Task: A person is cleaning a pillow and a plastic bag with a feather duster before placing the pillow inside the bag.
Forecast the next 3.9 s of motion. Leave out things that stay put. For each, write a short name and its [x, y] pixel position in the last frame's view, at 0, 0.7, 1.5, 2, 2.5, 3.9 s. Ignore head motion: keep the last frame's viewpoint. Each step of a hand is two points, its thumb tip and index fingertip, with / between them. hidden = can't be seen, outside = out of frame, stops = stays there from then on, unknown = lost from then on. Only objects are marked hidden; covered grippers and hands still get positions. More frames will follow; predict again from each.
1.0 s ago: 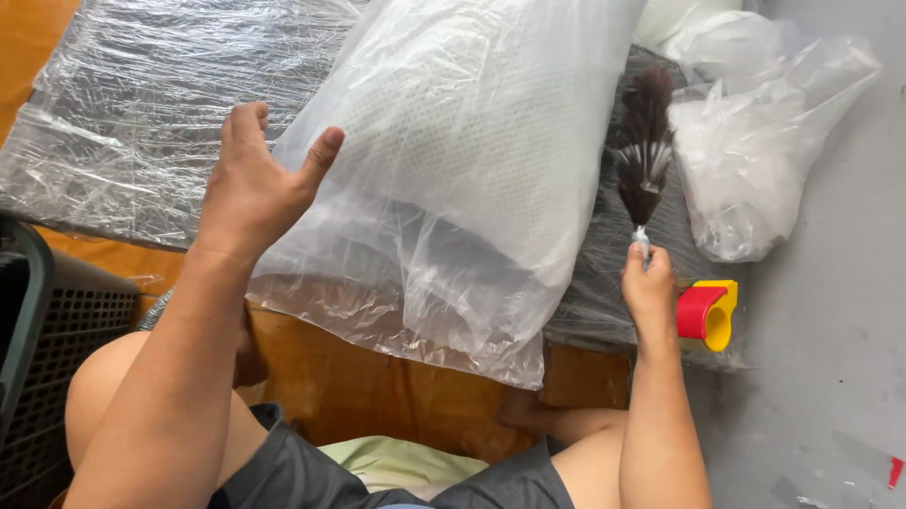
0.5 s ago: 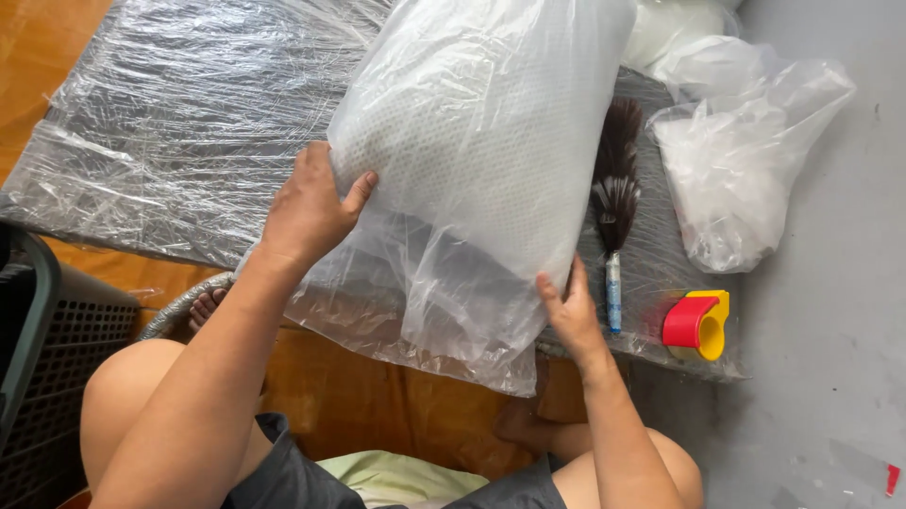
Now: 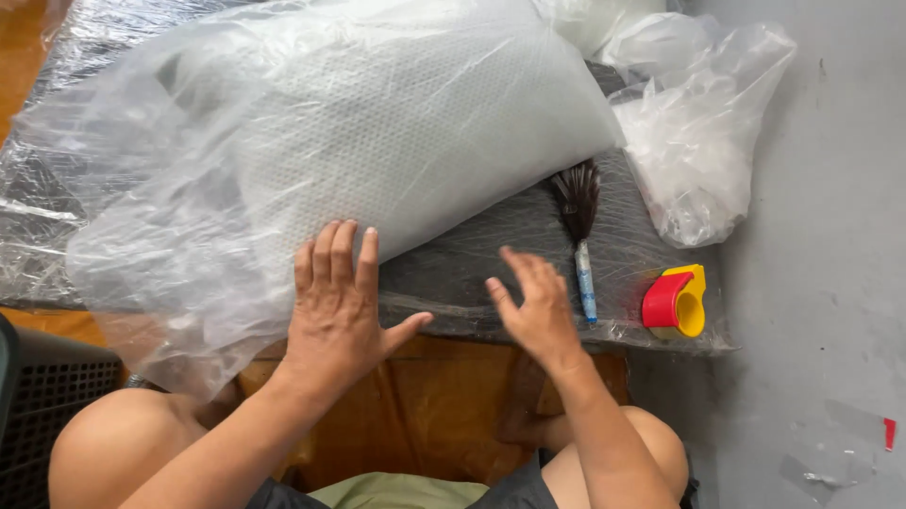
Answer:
white pillow in clear plastic bag: [375, 134] [380, 115] [422, 78] [405, 81] [407, 86] [400, 149]
brown feather duster: [578, 219] [606, 208] [309, 212] [538, 111] [704, 138] [596, 149]
left hand: [420, 315]/[373, 233] [292, 252]/[241, 183] [262, 180]/[238, 148] [280, 187]/[242, 143] [276, 194]/[239, 149] [383, 305]/[388, 260]
right hand: [491, 288]/[501, 255] [605, 262]/[599, 267] [453, 317]/[459, 284] [556, 255]/[563, 232] [641, 232]/[632, 236] [536, 198]/[547, 215]

